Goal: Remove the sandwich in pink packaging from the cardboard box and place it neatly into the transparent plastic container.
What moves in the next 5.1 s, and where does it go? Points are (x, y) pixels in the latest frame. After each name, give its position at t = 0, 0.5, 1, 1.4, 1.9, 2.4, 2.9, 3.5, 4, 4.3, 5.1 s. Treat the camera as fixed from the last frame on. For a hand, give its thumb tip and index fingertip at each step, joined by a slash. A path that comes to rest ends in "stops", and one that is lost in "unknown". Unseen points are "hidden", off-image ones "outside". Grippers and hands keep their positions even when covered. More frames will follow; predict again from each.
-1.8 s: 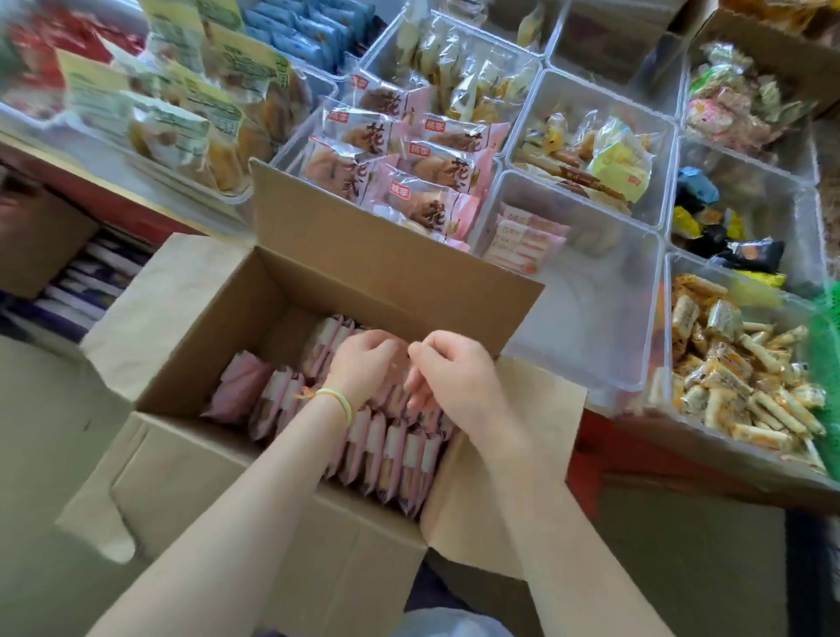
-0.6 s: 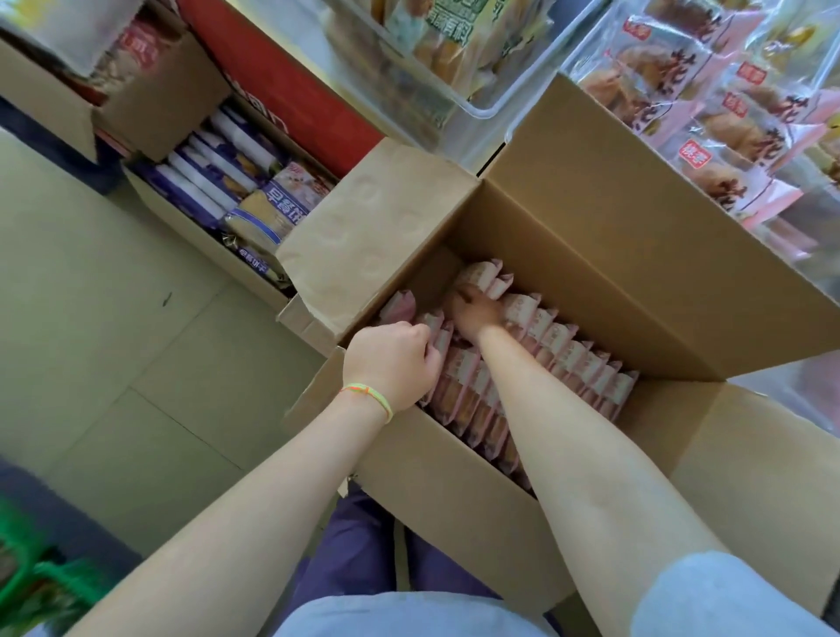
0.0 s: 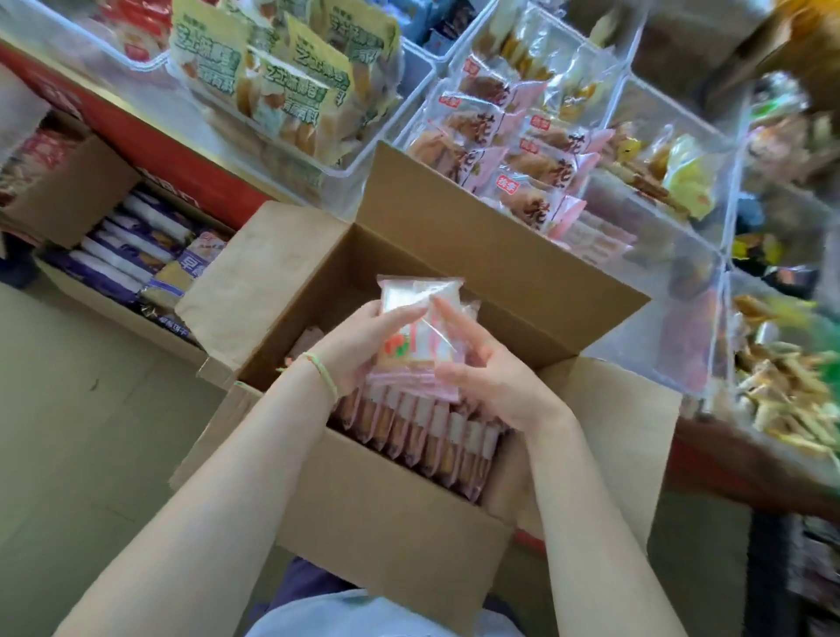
pink wrapped sandwich: (416, 328) (591, 338) (612, 312) (601, 303) (618, 306) (731, 263) (587, 277) stops
pink wrapped sandwich: (453, 335) (702, 332) (657, 282) (591, 266) (594, 255) stops
pink wrapped sandwich: (420, 337) (420, 337) (420, 337) (420, 337) (420, 337) (420, 337) (420, 337) (420, 337) (420, 337) (410, 332) (402, 319)
pink wrapped sandwich: (440, 342) (440, 342) (440, 342) (440, 342) (440, 342) (440, 342) (440, 342) (440, 342) (440, 342) (433, 329) (437, 313)
left hand: (429, 304)/(431, 317) (603, 311)/(610, 320) (632, 288)/(603, 296) (611, 284)/(588, 291) (619, 282)/(605, 289) (579, 303)/(580, 314) (580, 322)/(568, 321) (527, 359)/(526, 352) (338, 357)/(328, 369) (328, 373)/(320, 383) (362, 337)/(355, 344)
right hand: (427, 368)/(431, 300) (755, 350)/(726, 326) (658, 287)/(668, 284) (603, 273)/(612, 270) (698, 289)/(688, 289) (727, 289)/(728, 288) (602, 283)/(615, 273) (643, 341)/(629, 355) (426, 357)/(428, 341) (388, 351)/(403, 325) (402, 344)/(393, 321)

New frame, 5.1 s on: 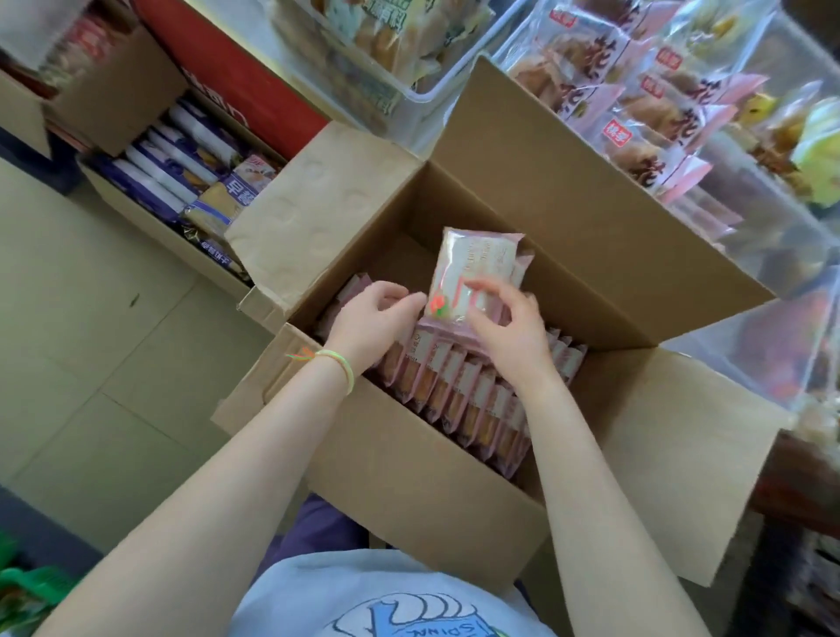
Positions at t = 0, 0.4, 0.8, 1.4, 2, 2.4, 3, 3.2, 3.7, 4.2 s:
pink wrapped sandwich: (470, 280) (584, 307) (753, 372) (771, 339) (755, 339) (770, 298) (736, 264) (736, 263) (751, 269) (751, 269)
pink wrapped sandwich: (512, 278) (657, 327) outside (768, 246) (764, 257) (775, 253) stops
left hand: (424, 294)/(412, 300) (629, 298)/(612, 285) outside/(770, 358) (794, 310)/(786, 331) (768, 306)/(761, 324) (775, 312)/(753, 303) (762, 378)/(713, 368) (760, 376)/(711, 366) (780, 379)/(783, 384) (505, 365)/(488, 367)
right hand: (467, 308)/(462, 281) (661, 340)/(665, 304) outside (802, 265)/(796, 246) (771, 262)/(764, 244) (790, 298)/(778, 293) (766, 272)/(765, 245) (765, 265)/(757, 250) (833, 322)/(821, 343) (533, 352)/(525, 353)

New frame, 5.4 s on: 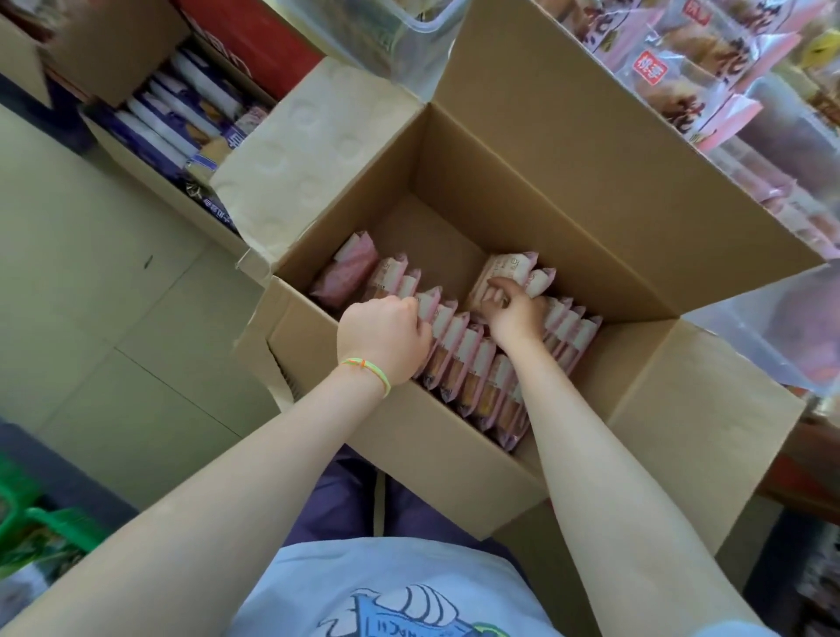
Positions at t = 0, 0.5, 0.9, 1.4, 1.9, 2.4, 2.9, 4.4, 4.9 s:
pink wrapped sandwich: (503, 282) (570, 328) (679, 325) (771, 350) (770, 351) outside (767, 259) (786, 277) (786, 277)
pink wrapped sandwich: (535, 284) (627, 362) (789, 353) (817, 265) (766, 251) (803, 255) stops
pink wrapped sandwich: (555, 317) (555, 317) (555, 317) (555, 317) (555, 317) (555, 317) hidden (542, 321) (525, 304)
pink wrapped sandwich: (568, 327) (568, 327) (568, 327) (568, 327) (568, 327) (568, 327) (568, 327) (568, 327) (549, 309)
left hand: (420, 311)/(406, 324) (600, 290)/(595, 312) (733, 287)/(707, 306) (817, 321)/(785, 330) (815, 324)/(774, 325) outside (748, 340)/(758, 329) (443, 311)/(434, 320) (443, 320)/(431, 327)
right hand: (488, 297)/(489, 279) (613, 390)/(608, 304) (793, 368)/(798, 338) (830, 282)/outside (809, 257)/(815, 227) outside (787, 268)/(780, 250) (531, 341)/(574, 315) (503, 319)/(510, 312)

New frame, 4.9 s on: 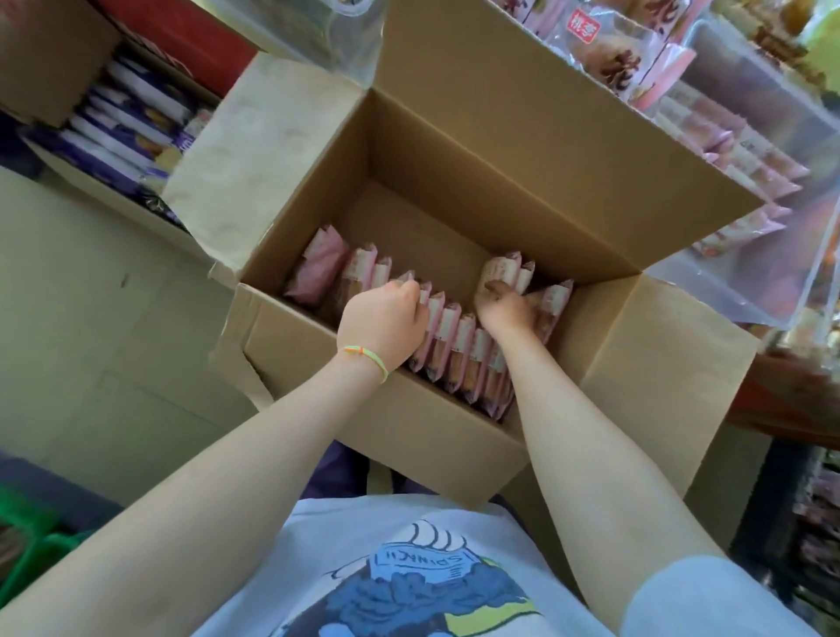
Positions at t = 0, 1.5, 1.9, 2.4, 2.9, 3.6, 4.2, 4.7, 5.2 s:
pink wrapped sandwich: (497, 276) (659, 304) (644, 294) (650, 296) (729, 298) (710, 232) (729, 240) stops
pink wrapped sandwich: (521, 278) outside (674, 224) (660, 202) (712, 189) stops
pink wrapped sandwich: (551, 310) (551, 310) (551, 310) (551, 310) (551, 310) (551, 310) (551, 310) (551, 310) (534, 292)
left hand: (414, 304)/(403, 312) (672, 278)/(676, 301) (657, 268)/(652, 284) (677, 264)/(640, 281) (740, 300)/(722, 276) (673, 297)/(674, 262) (654, 301)/(652, 254) (458, 304)/(460, 307) (401, 307)/(393, 314)
right hand: (475, 294)/(484, 286) (836, 278)/outside (707, 227)/(686, 194) (677, 199)/(661, 190) (809, 222)/(756, 259) (721, 232)/(716, 223) (784, 234)/(773, 256) (523, 308)/(531, 307) (510, 307)/(529, 294)

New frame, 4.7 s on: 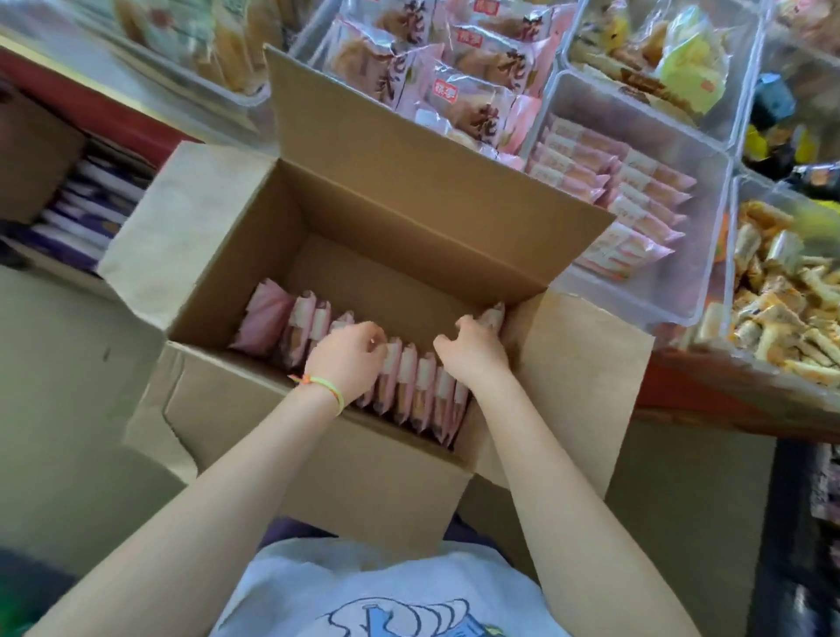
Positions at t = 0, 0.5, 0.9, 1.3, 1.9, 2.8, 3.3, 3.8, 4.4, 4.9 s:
pink wrapped sandwich: (490, 322) (464, 317) (351, 275) (140, 285) (121, 293) (470, 312) (555, 313) (573, 329) (692, 304) (625, 261)
pink wrapped sandwich: (261, 318) (261, 318) (261, 318) (271, 313) (286, 307) (569, 280) (584, 222) (550, 240) (594, 236) (594, 236)
left hand: (377, 337)/(383, 340) (324, 346)/(320, 353) (315, 299)/(317, 297) (165, 265)/(168, 268) (132, 265)/(152, 270) (488, 283)/(478, 288) (550, 288)/(533, 290) (561, 306)/(542, 307) (630, 278)/(628, 269) (578, 329)/(584, 315)
right hand: (442, 334)/(455, 332) (444, 335)/(463, 320) (366, 280)/(355, 270) (278, 303)/(257, 298) (271, 312)/(275, 308) (575, 300)/(553, 267) (603, 244)/(607, 219) (577, 229)/(571, 226) (635, 293)/(623, 281) (625, 264)/(608, 249)

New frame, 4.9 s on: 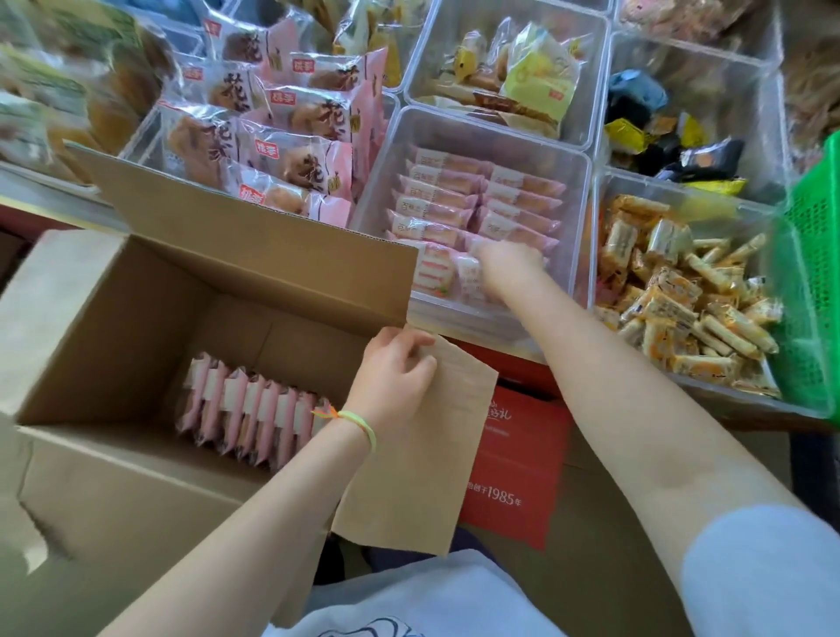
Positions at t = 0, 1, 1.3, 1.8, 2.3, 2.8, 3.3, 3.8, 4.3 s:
pink wrapped sandwich: (478, 278) (499, 274) (480, 272) (480, 285) stops
pink wrapped sandwich: (427, 265) (409, 245) (419, 260) stops
pink wrapped sandwich: (194, 393) (194, 393) (194, 393) (194, 393) (194, 393) (200, 361) (148, 364) (317, 350) (390, 350)
pink wrapped sandwich: (213, 402) (213, 402) (213, 402) (213, 402) (213, 402) (212, 359) (171, 375) (374, 384) (528, 256)
left hand: (428, 357)/(437, 341) (419, 364)/(425, 343) (418, 364)/(425, 345) (359, 411)/(372, 380) (97, 411)/(98, 375) (95, 411)/(91, 375) (67, 370)/(83, 356) (295, 355)/(333, 339) (391, 355)/(399, 334)
right hand: (497, 279)/(484, 266) (410, 276)/(410, 278) (463, 298)/(456, 299) (377, 336)/(374, 361) (178, 392)/(207, 384) (161, 387)/(197, 343) (119, 390)/(136, 313) (321, 352)/(400, 314) (497, 255)/(535, 234)

